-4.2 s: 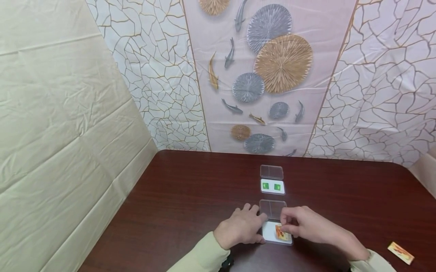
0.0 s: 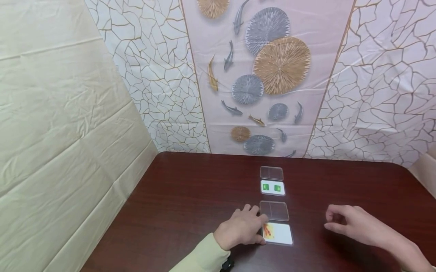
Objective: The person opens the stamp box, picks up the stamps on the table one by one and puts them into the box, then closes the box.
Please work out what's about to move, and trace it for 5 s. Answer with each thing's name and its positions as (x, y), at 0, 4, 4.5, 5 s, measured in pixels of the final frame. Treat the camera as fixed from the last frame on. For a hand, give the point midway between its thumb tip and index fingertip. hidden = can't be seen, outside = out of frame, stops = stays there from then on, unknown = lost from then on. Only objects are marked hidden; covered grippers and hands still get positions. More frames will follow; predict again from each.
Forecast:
yellow and red stamp: hidden hidden (374, 241) (348, 232)

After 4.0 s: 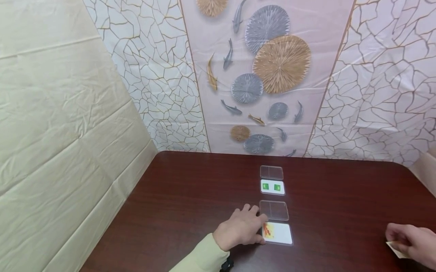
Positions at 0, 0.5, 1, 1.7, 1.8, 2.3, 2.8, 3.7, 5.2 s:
yellow and red stamp: hidden (374, 241) (348, 232) (321, 227) (317, 225) (306, 227) (296, 232) (284, 233) (284, 234)

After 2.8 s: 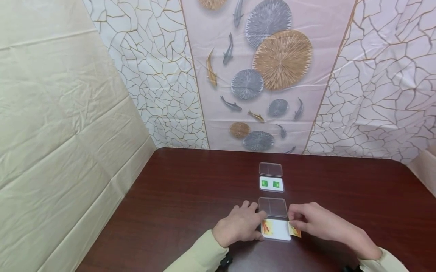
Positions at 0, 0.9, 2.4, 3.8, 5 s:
yellow and red stamp: (295, 229) (284, 230) stops
left hand: (268, 228) (267, 228) (268, 228) (271, 207) (270, 207)
right hand: (294, 222) (283, 224) (282, 222) (287, 210) (284, 212)

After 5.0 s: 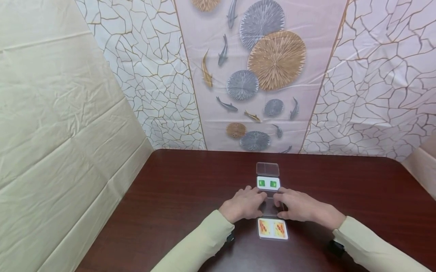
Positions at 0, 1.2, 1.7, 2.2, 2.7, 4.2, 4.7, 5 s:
white stamp box with clear hinged lid: (272, 218) (272, 219) (272, 222) (273, 225) (274, 228) stops
left hand: (267, 207) (268, 209) (268, 217) (269, 222) (269, 229) (267, 230) (269, 227) (269, 216)
right hand: (281, 211) (281, 214) (283, 221) (285, 228) (285, 233) (284, 235) (283, 231) (284, 219)

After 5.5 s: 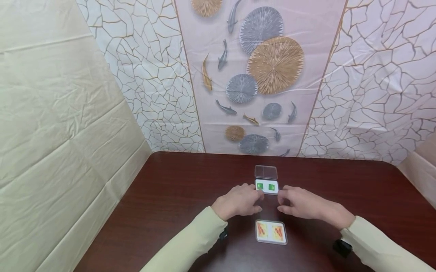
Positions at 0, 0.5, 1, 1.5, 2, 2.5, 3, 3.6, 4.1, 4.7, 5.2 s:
left hand: (264, 204) (265, 191) (267, 180) (263, 175) (260, 168) (262, 171) (263, 172) (264, 171) (264, 174) (265, 176) (265, 179)
right hand: (283, 207) (282, 195) (279, 185) (277, 177) (278, 175) (276, 173) (275, 173) (273, 172) (273, 172) (273, 175) (273, 177)

